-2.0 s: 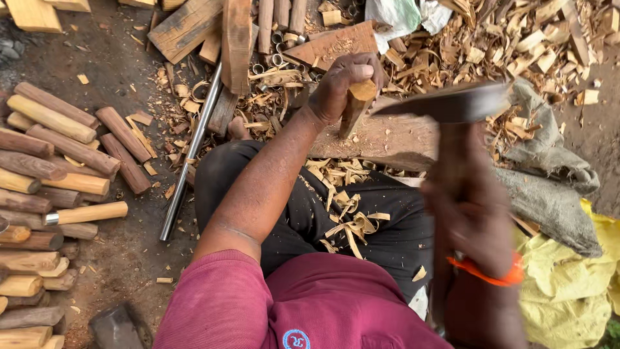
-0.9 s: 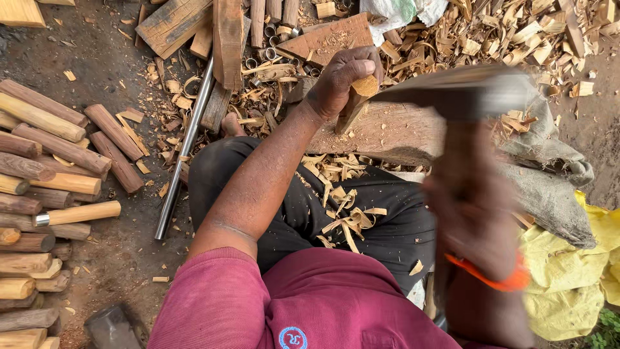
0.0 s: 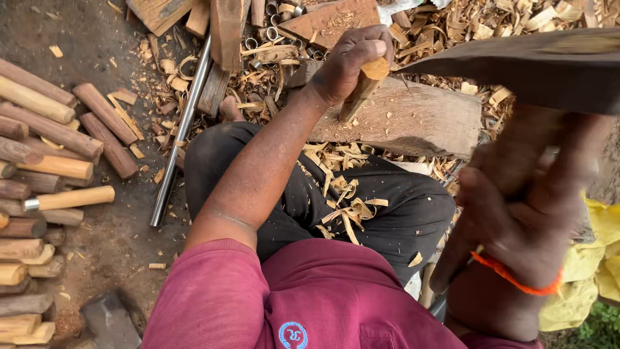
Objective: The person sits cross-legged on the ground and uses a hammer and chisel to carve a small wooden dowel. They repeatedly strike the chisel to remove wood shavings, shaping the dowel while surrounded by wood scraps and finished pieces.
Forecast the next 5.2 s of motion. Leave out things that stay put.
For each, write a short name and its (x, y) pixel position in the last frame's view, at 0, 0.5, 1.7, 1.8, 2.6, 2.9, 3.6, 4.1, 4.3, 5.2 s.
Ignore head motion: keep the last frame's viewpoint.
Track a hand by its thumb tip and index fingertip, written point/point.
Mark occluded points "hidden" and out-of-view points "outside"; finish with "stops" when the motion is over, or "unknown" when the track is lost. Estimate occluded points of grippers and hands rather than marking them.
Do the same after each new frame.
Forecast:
steel adze with wooden handle: (528, 111) (490, 114) (409, 115) (441, 110) (540, 99) (468, 99) (558, 103) (525, 99) (452, 101) (395, 120)
left hand: (379, 48)/(381, 64) (374, 43)/(376, 58) (370, 32)/(378, 50) (372, 36)/(379, 52) (377, 49)/(378, 65) (377, 51)/(377, 65) (383, 52)/(384, 65) (381, 45)/(381, 60) (377, 43)/(379, 57) (375, 39)/(380, 52)
right hand: (457, 182)/(543, 126) (440, 183)/(524, 113) (393, 165)/(417, 101) (416, 168)/(460, 102) (467, 176)/(566, 116) (433, 162)/(514, 70) (467, 180)/(561, 110) (448, 168)/(538, 90) (424, 163)/(484, 83) (388, 167)/(408, 101)

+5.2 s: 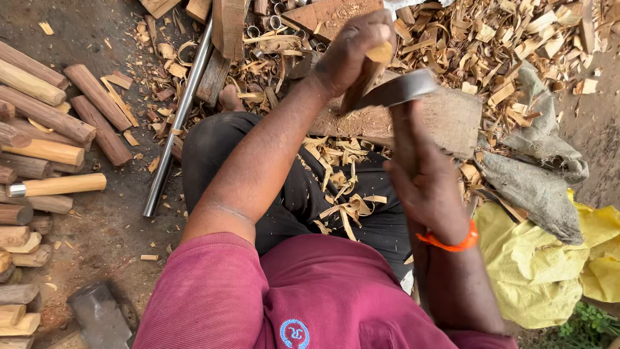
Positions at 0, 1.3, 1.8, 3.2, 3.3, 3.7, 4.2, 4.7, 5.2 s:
steel adze with wooden handle: (401, 116) (416, 113) (486, 97) (433, 101) (481, 102) (404, 113) (413, 112) (412, 114) (390, 123)
tapered light wooden dowel: (365, 77) (361, 76) (363, 84) (367, 75) (365, 76) (367, 76) (363, 72) (361, 68) (353, 72)
left hand: (383, 34)/(386, 47) (377, 24)/(387, 48) (384, 44)/(381, 61) (385, 33)/(386, 48) (388, 37)/(387, 51) (385, 34)/(383, 48) (381, 31)/(385, 42) (370, 17)/(381, 26) (366, 14)/(376, 41)
right hand: (391, 164)/(417, 97) (403, 167)/(431, 102) (440, 169)/(530, 87) (418, 162)/(464, 86) (436, 171)/(509, 98) (396, 160)/(433, 94) (398, 164)/(429, 100) (402, 171)/(427, 107) (383, 163)/(407, 111)

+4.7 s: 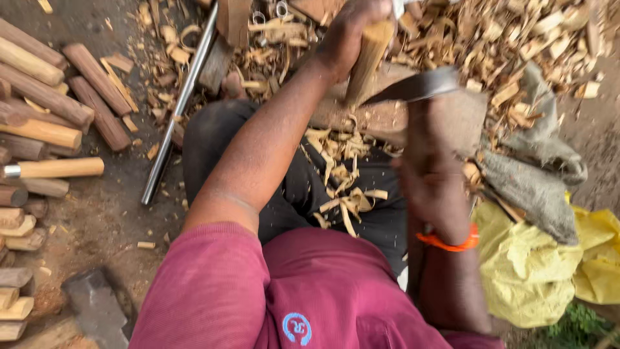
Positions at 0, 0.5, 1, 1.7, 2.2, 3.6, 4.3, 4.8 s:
steel adze with wooden handle: (418, 109) (395, 118) (451, 96) (574, 112) (604, 116) (463, 118) (562, 120) (538, 118)
tapered light wooden dowel: (368, 61) (360, 64) (366, 75) (370, 77) (371, 77) (366, 71) (372, 84) (372, 80)
left hand: (380, 9)/(391, 18) (376, 5)/(386, 33) (389, 38)/(387, 51) (391, 41)/(390, 55) (393, 40)/(391, 52) (389, 23)/(392, 44) (393, 57)/(394, 61) (396, 49)/(398, 53)
right hand: (406, 166)/(435, 102) (386, 158)/(413, 106) (453, 168)/(532, 97) (480, 177)/(615, 105) (495, 178)/(618, 122) (431, 173)/(491, 101) (476, 191)/(585, 141) (464, 171)/(590, 102)

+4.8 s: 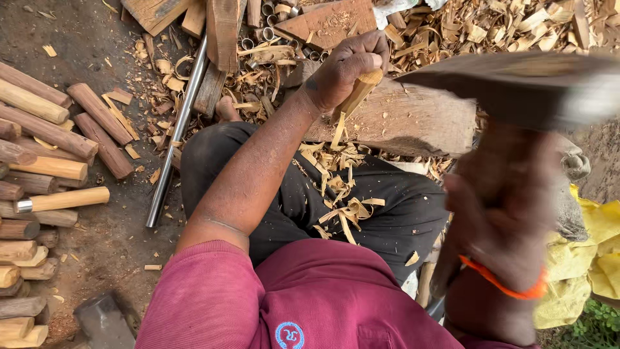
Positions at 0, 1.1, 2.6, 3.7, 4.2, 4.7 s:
steel adze with wooden handle: (509, 121) (443, 109) (393, 123) (421, 119) (452, 110) (419, 121)
tapered light wooden dowel: (357, 93) (354, 91) (358, 86) (356, 80) (355, 79) (355, 73)
left hand: (377, 63)/(380, 66) (376, 52)/(371, 70) (379, 42)/(380, 57) (369, 38)/(378, 51) (373, 33)/(381, 55) (365, 35)/(378, 38)
right hand: (446, 176)/(554, 103) (425, 169)/(485, 83) (396, 167)/(413, 103) (408, 181)/(437, 119) (419, 175)/(455, 108) (403, 172)/(426, 107)

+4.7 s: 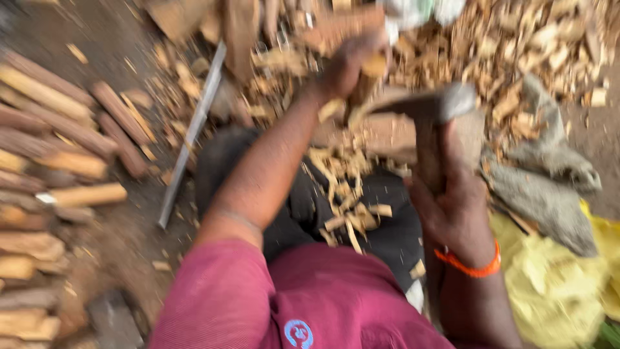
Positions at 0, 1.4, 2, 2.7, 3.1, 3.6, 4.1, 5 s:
steel adze with wooden handle: (428, 131) (407, 131) (486, 129) (432, 117) (483, 119) (459, 114) (441, 116) (474, 122)
tapered light wooden dowel: (365, 83) (365, 92) (365, 99) (368, 92) (370, 94) (370, 90) (370, 90) (362, 83)
left hand: (376, 48)/(388, 51) (385, 60)/(385, 76) (381, 67)/(386, 82) (384, 54)/(392, 71) (387, 59)/(393, 73) (384, 53)/(389, 69) (385, 54)/(391, 67) (375, 44)/(388, 53)
right hand: (410, 180)/(435, 117) (396, 181)/(424, 122) (446, 202)/(516, 126) (441, 183)/(517, 113) (438, 185)/(511, 116) (431, 179)/(494, 112) (411, 179)/(467, 109) (430, 183)/(491, 125)

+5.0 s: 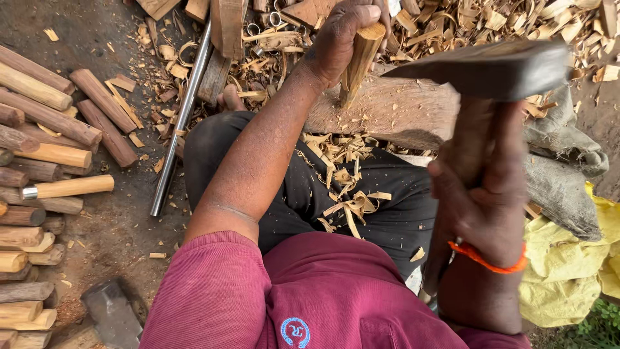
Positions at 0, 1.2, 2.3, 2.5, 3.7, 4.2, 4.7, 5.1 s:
steel adze with wooden handle: (480, 102) (420, 97) (481, 109) (401, 117) (429, 75) (424, 88) (431, 122) (438, 141)
tapered light wooden dowel: (359, 61) (361, 73) (354, 71) (348, 55) (295, 81) (306, 99) (344, 44) (351, 70)
left hand: (373, 17)/(387, 27) (380, 39)/(381, 43) (370, 28)/(378, 46) outside/(366, 19) (279, 101)/(289, 67) (310, 105)/(332, 62) outside (350, 16)/(368, 44)
right hand: (430, 168)/(498, 105) (395, 160)/(429, 79) (433, 174)/(500, 102) (388, 164)/(415, 101) (403, 107)/(449, 65) (397, 144)/(438, 105) (395, 181)/(424, 148) (409, 176)/(463, 135)

